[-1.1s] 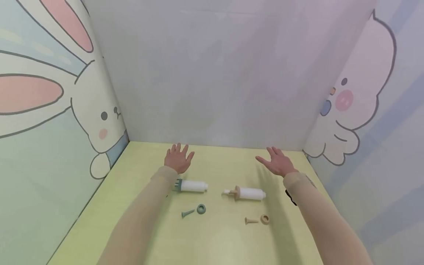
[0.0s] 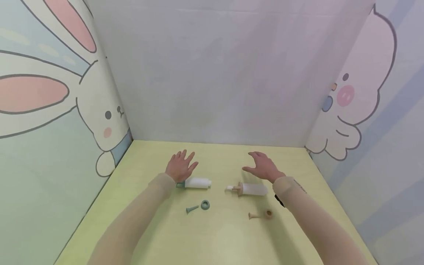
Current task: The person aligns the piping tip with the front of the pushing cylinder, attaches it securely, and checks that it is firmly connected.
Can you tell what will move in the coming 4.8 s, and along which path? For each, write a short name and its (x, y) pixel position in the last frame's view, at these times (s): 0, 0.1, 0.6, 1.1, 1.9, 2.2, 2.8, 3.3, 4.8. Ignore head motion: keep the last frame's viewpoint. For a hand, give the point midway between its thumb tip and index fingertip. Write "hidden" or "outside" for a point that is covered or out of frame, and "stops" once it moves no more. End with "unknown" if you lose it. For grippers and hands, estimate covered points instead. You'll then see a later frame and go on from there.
teal piping tip: (192, 209) (192, 209) (192, 209) (192, 209) (192, 209) (193, 208) (206, 205) (209, 204) (222, 204)
teal coupler ring: (205, 205) (205, 205) (205, 205) (205, 205) (205, 205) (208, 204) (220, 201) (221, 203) (222, 204)
left hand: (195, 159) (195, 162) (201, 169) (202, 191) (189, 213) (191, 213) (204, 210) (209, 208) (218, 208)
right hand: (248, 162) (245, 163) (229, 172) (212, 193) (202, 209) (206, 208) (217, 204) (219, 206) (220, 208)

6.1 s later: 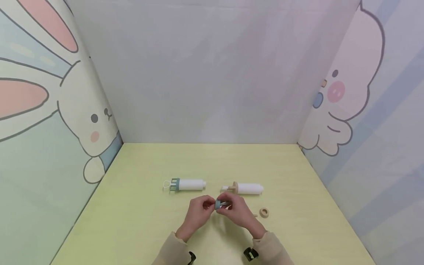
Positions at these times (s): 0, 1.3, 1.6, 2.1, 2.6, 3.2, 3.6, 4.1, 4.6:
white piping cylinder with teal handle: (187, 185) (187, 185) (187, 185) (187, 185) (188, 185) (188, 184) (189, 186) (193, 188) (196, 188)
teal piping tip: (223, 204) (225, 205) (227, 205) (229, 205) (229, 206) (231, 204) (232, 203) (232, 201) (233, 198)
teal coupler ring: (218, 205) (220, 204) (221, 204) (223, 204) (223, 204) (225, 203) (226, 201) (226, 199) (227, 196)
left hand: (216, 208) (205, 196) (196, 187) (192, 185) (193, 186) (193, 187) (193, 188) (197, 191) (202, 190)
right hand: (216, 208) (218, 208) (219, 208) (221, 208) (221, 208) (223, 207) (224, 204) (224, 203) (226, 199)

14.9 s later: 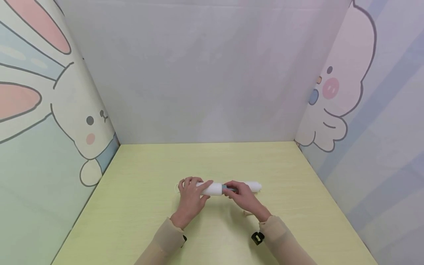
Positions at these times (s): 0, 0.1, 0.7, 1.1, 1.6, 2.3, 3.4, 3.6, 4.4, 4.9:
white piping cylinder with teal handle: (203, 188) (203, 189) (198, 191) (191, 195) stops
teal piping tip: (231, 190) (231, 190) (225, 191) (217, 193) stops
teal coupler ring: (225, 189) (224, 189) (219, 190) (211, 194) (208, 196) stops
left hand: (211, 192) (210, 192) (205, 194) (197, 197) (194, 199) (194, 199) (198, 196) (205, 196) (239, 205) (246, 215)
right hand: (223, 192) (223, 192) (217, 192) (210, 196) (207, 198) (207, 200) (212, 194) (225, 189) (254, 197) (259, 204)

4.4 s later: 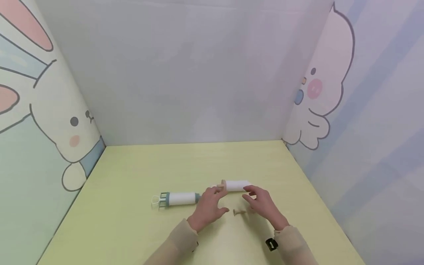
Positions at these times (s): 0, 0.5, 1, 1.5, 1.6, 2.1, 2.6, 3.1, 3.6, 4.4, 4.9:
beige piping tip: (239, 212) (239, 212) (239, 212) (240, 211) (240, 211) (241, 212) (240, 211) (236, 202) (235, 198) stops
beige coupler ring: (253, 208) (253, 208) (253, 208) (254, 206) (254, 206) (254, 207) (253, 206) (253, 201) (249, 197) (242, 198) (240, 198)
left hand: (229, 204) (236, 213) (238, 215) (237, 216) (237, 216) (237, 216) (237, 213) (234, 206) (232, 202) stops
right hand: (244, 195) (249, 202) (250, 207) (251, 209) (251, 210) (251, 209) (252, 207) (252, 201) (249, 198) (241, 201) (239, 199)

